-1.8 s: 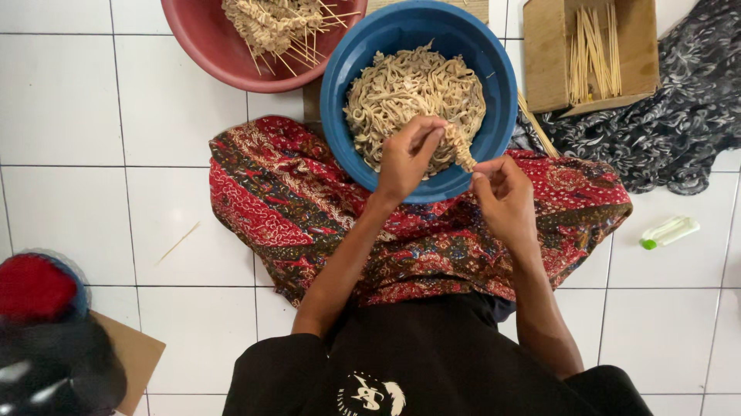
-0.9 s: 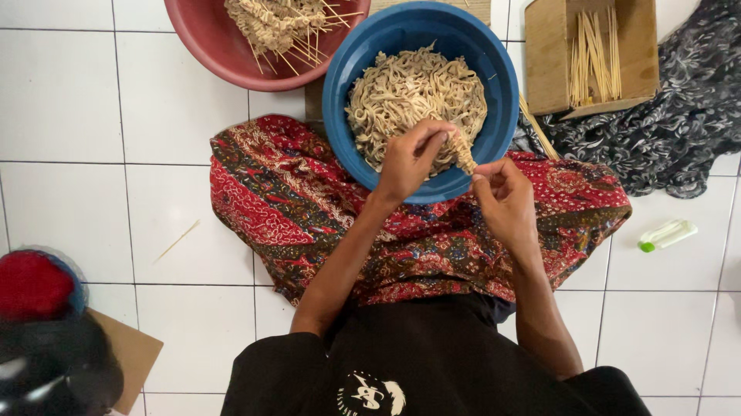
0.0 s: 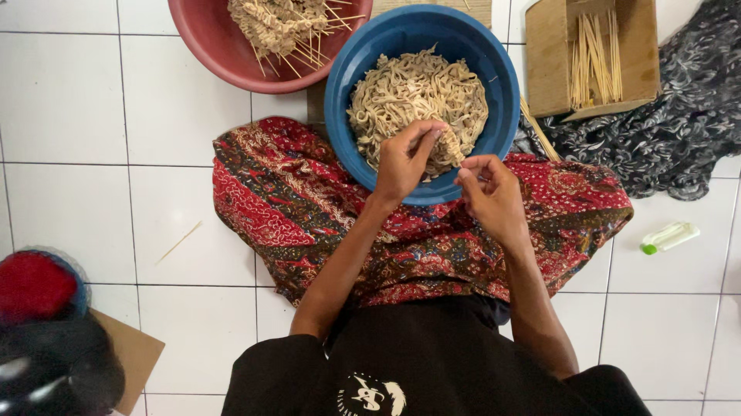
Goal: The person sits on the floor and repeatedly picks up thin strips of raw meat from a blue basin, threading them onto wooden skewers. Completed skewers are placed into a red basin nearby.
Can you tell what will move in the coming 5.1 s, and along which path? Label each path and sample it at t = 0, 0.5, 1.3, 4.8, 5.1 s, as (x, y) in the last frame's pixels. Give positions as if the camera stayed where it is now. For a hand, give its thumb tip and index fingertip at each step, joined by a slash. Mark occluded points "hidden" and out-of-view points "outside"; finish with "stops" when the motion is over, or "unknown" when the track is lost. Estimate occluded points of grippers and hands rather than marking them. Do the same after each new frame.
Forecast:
wooden skewer threaded with meat: (452, 146) (459, 145) (462, 148) hidden (489, 66)
left hand: (437, 133)/(445, 125) (439, 137)/(438, 120) (446, 140)/(450, 128) (420, 34)/(419, 16) (462, 97)/(466, 63)
right hand: (465, 173)/(465, 170) (471, 168)/(469, 174) (476, 172)/(476, 177) (598, 4)/(596, 9) (507, 102)/(506, 101)

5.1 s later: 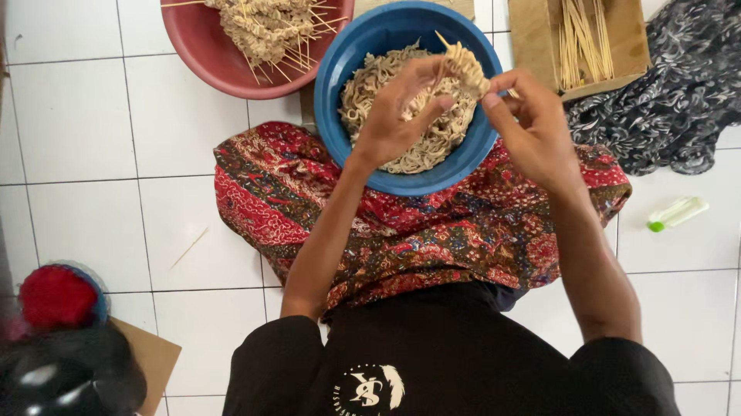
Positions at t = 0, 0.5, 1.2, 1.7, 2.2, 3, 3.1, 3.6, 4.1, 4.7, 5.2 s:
wooden skewer threaded with meat: (465, 67) (467, 121) (452, 135) (453, 146) (452, 147) (439, 151) (432, 147) (449, 142) (432, 138) (426, 131) (426, 6)
left hand: (443, 98)/(445, 66) (437, 122)/(446, 111) (434, 130)/(436, 112) (430, 130)/(436, 122) (429, 130)/(436, 121) (432, 145)/(438, 139) (430, 132)/(436, 126) (436, 132)/(444, 124) (423, 123)/(426, 112) (428, 131)/(413, 108) (370, 90)/(361, 79)
right hand: (485, 99)/(485, 99) (482, 147)/(480, 149) (468, 161)/(469, 165) (468, 169)/(470, 173) (471, 173)/(472, 177) (454, 136)/(453, 142) (471, 127)/(468, 134) (442, 157)/(464, 114) (446, 159)/(443, 159) (436, 148)/(437, 155) (409, 5)/outside

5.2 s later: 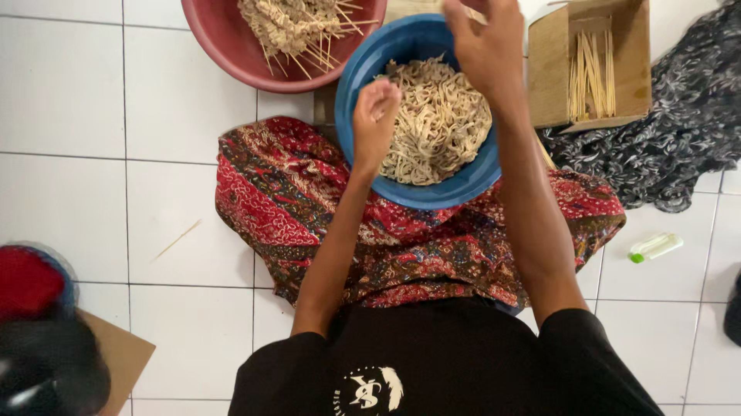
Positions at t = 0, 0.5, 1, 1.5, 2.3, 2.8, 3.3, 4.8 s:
thin bare wooden skewer: hidden hidden hidden (579, 139) (471, 157) (474, 159) (555, 118) (480, 159)
thin pale strip of raw meat: hidden (439, 117) (447, 133) (446, 137) (454, 137) (453, 136) (445, 129) (471, 142)
left hand: (400, 90)/(391, 77) (434, 119)/(436, 117) (445, 119)/(448, 127) (443, 127)/(445, 121) (447, 129)/(453, 118) (443, 128)/(448, 119) (435, 127)/(440, 117) (465, 137)/(471, 128)
right hand: (460, 12)/outside (546, 141)/(549, 138) (541, 145)/(547, 142) (579, 145)/(579, 144) (484, 180)/(481, 161) (488, 180)/(482, 163) (572, 135)/(563, 123) (492, 177)/(488, 167)

